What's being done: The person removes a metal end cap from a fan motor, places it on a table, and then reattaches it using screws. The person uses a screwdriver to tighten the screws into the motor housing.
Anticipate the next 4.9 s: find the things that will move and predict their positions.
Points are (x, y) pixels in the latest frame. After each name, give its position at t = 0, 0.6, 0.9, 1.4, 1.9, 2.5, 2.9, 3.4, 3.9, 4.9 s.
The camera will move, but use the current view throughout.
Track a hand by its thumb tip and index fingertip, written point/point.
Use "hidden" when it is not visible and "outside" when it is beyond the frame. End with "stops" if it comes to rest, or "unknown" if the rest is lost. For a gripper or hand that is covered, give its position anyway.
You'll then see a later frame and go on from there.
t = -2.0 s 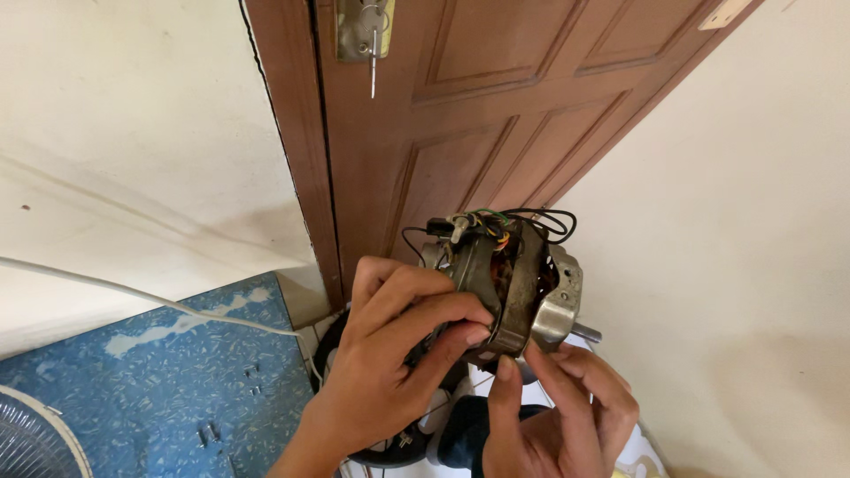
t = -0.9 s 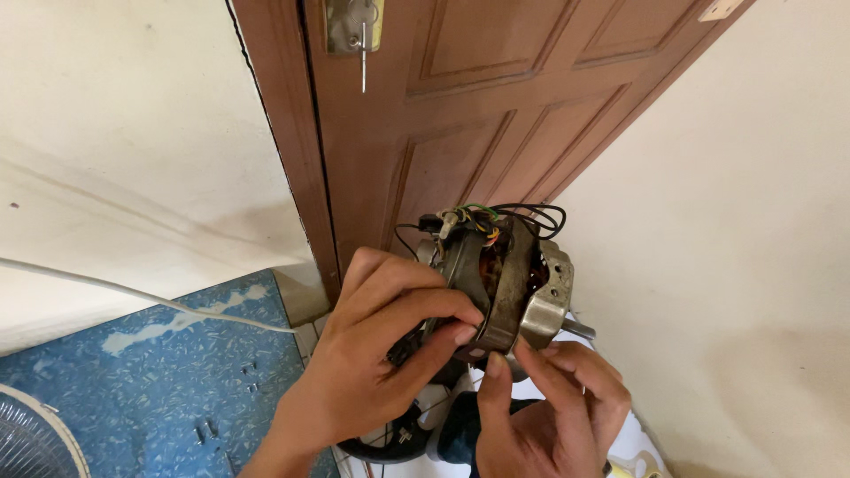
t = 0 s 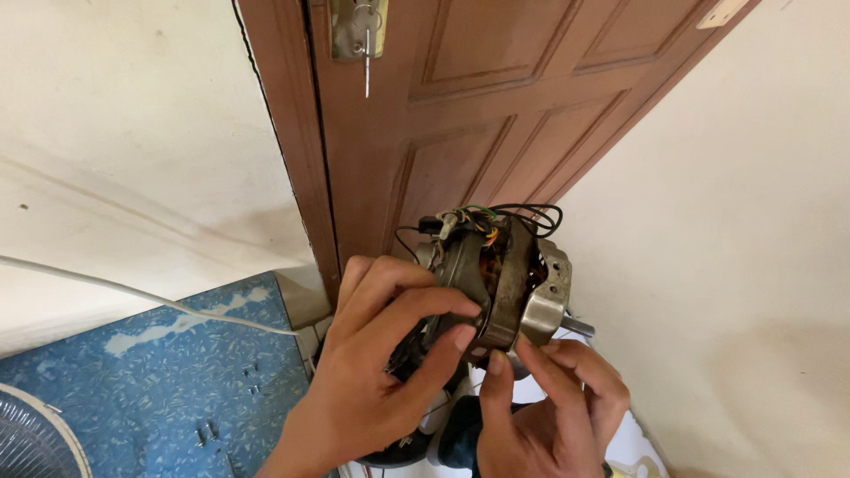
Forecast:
left hand: (462, 334)/(463, 310) (466, 325)/(467, 308) (460, 318)/(459, 302) (470, 323)/(466, 304) (473, 320)/(466, 301) (468, 324)/(468, 309) (469, 320)/(464, 299) (470, 323)/(468, 307) (465, 330)/(463, 305) (466, 318)/(464, 302)

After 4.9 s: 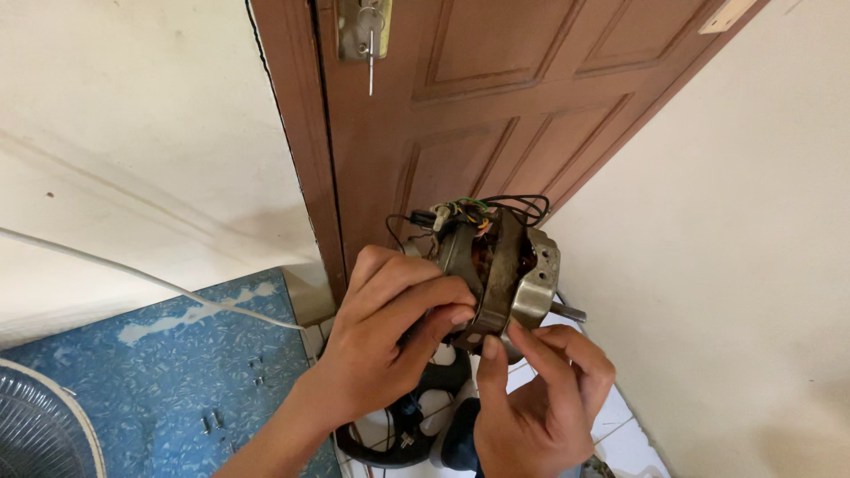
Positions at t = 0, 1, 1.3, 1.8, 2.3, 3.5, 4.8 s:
black-handled screwdriver: hidden hidden (255, 468) (255, 468) (255, 468) (276, 471) (576, 361)
left hand: (465, 311)/(463, 295) outside/(223, 454) outside outside outside/(217, 466) outside/(246, 451) (441, 296)/(454, 264)
right hand: (485, 343)/(515, 326) (373, 460)/(391, 420) outside outside outside/(244, 471) outside/(277, 464) (566, 371)/(585, 343)

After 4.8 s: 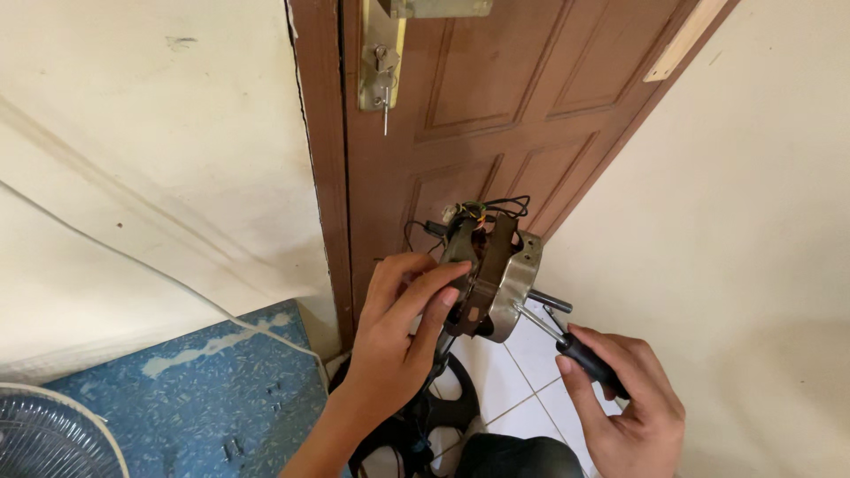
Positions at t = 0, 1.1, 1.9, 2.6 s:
right hand: (564, 357)/(578, 331) (572, 339)/(576, 323) (571, 338)/(576, 335) (562, 345)/(576, 318)

